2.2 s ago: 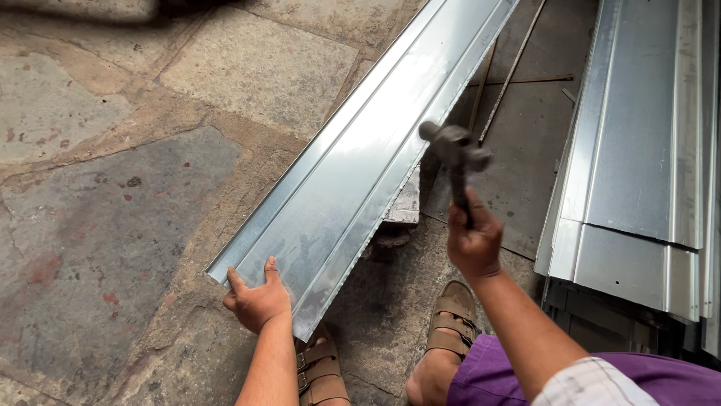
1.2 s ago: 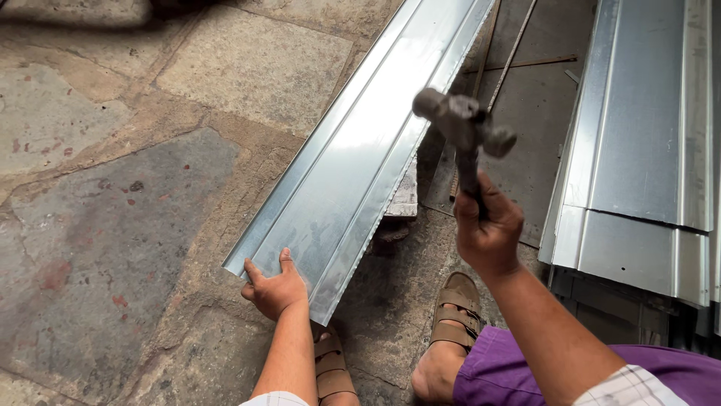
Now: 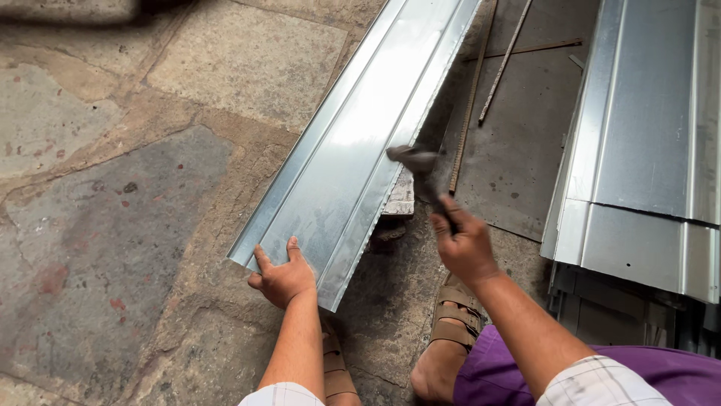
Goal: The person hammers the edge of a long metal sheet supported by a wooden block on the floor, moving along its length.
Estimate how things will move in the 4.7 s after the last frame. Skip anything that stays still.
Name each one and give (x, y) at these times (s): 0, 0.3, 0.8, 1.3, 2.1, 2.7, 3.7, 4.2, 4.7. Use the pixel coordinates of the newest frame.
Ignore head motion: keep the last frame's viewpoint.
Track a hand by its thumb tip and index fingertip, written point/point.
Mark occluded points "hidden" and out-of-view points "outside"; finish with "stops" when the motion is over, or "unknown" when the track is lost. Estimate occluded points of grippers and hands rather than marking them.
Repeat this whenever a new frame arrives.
long galvanized metal sheet: (360, 141) (358, 144) (353, 145) (353, 143) (365, 121) (354, 123) (349, 123) (343, 113) (344, 112)
ball-peen hammer: (428, 189) (458, 144) (460, 133) (433, 170) (468, 169) (439, 183) (448, 182) (455, 168) (469, 163)
left hand: (295, 241)/(257, 250) (301, 231)/(260, 239) (326, 228)/(258, 234) (330, 223)/(267, 224) (374, 222)/(360, 198) (373, 221)/(357, 198) (377, 212)/(358, 191) (377, 200)/(358, 181) (379, 204)/(361, 179)
right hand: (430, 214)/(431, 195) (461, 198)/(459, 172) (458, 193)/(455, 188) (443, 208)/(444, 195) (461, 202)/(460, 181) (443, 204)/(443, 184) (448, 207)/(452, 179) (453, 196)/(460, 168) (463, 195)/(479, 165)

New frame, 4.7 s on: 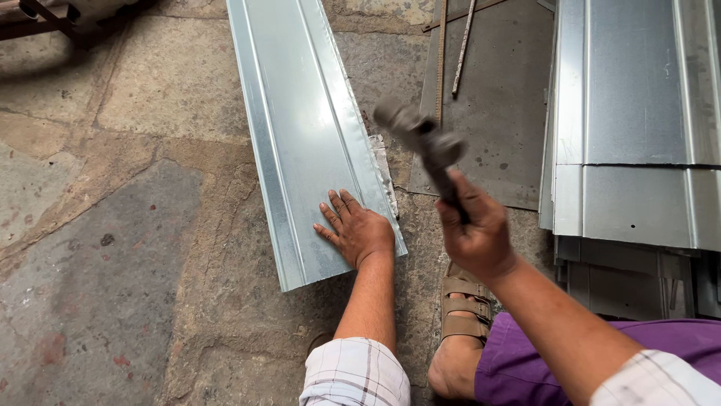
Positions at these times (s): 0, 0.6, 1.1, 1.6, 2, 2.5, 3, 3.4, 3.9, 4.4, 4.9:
long galvanized metal sheet: (304, 129) (302, 126) (299, 125) (296, 124) (291, 123) (283, 127) (281, 128) (281, 130) (280, 136) (280, 138) (282, 122)
ball-peen hammer: (436, 169) (418, 188) (429, 184) (434, 176) (438, 151) (427, 158) (425, 158) (413, 205) (420, 214) (420, 216) (411, 208)
left hand: (365, 214)/(340, 191) (365, 209)/(344, 188) (364, 205)/(343, 184) (363, 201)/(343, 181) (358, 192)/(341, 171) (352, 199)/(337, 169) (348, 196)/(334, 167) (346, 197)/(335, 168) (346, 200)/(334, 171) (346, 201)/(335, 172) (350, 196)/(334, 170)
right hand: (438, 205)/(447, 170) (425, 215)/(421, 188) (432, 212)/(433, 179) (438, 214)/(442, 180) (450, 202)/(454, 167) (446, 212)/(447, 177) (444, 213)/(445, 179) (430, 239)/(431, 210) (439, 245)/(439, 219) (438, 248)/(437, 224) (423, 233)/(424, 214)

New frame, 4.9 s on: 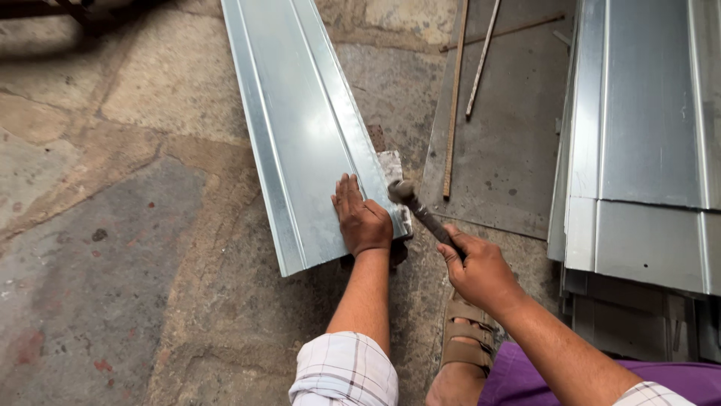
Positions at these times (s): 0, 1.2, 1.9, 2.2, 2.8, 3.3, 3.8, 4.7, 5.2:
long galvanized metal sheet: (304, 122) (321, 125) (361, 149) (353, 157) (351, 154) (291, 182) (275, 205) (325, 212) (322, 212)
ball-peen hammer: (427, 219) (459, 262) (474, 285) stops
left hand: (364, 201)/(350, 174) (414, 260)/(390, 225) (340, 245)/(304, 241) (366, 258)/(364, 266) (489, 288)/(473, 294) (237, 213)/(221, 215) (239, 264)/(250, 262) (274, 207)/(233, 202) (272, 217)/(234, 228)
right hand: (437, 245)/(439, 226) (440, 245)/(449, 235) (428, 233)/(425, 240) (452, 219)/(459, 220) (394, 239)/(402, 194) (425, 223)/(416, 183) (424, 210)/(412, 181) (415, 203)/(403, 167) (439, 182)/(440, 167)

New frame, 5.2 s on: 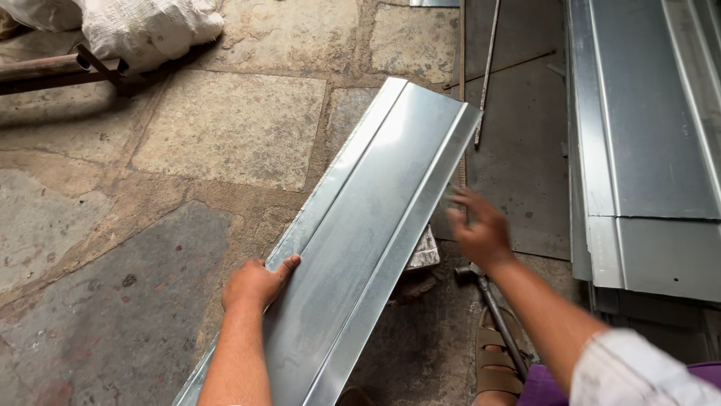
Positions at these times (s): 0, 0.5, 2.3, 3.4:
long galvanized metal sheet: (344, 250) (352, 258) (366, 212) (356, 202)
ball-peen hammer: (491, 308) (499, 308) hidden (500, 296)
left hand: (299, 259)/(262, 271) (295, 274)/(257, 284) unknown
right hand: (453, 215)/(451, 201) (490, 301)/(506, 285) (384, 231)/(383, 192) (397, 245)/(403, 212)

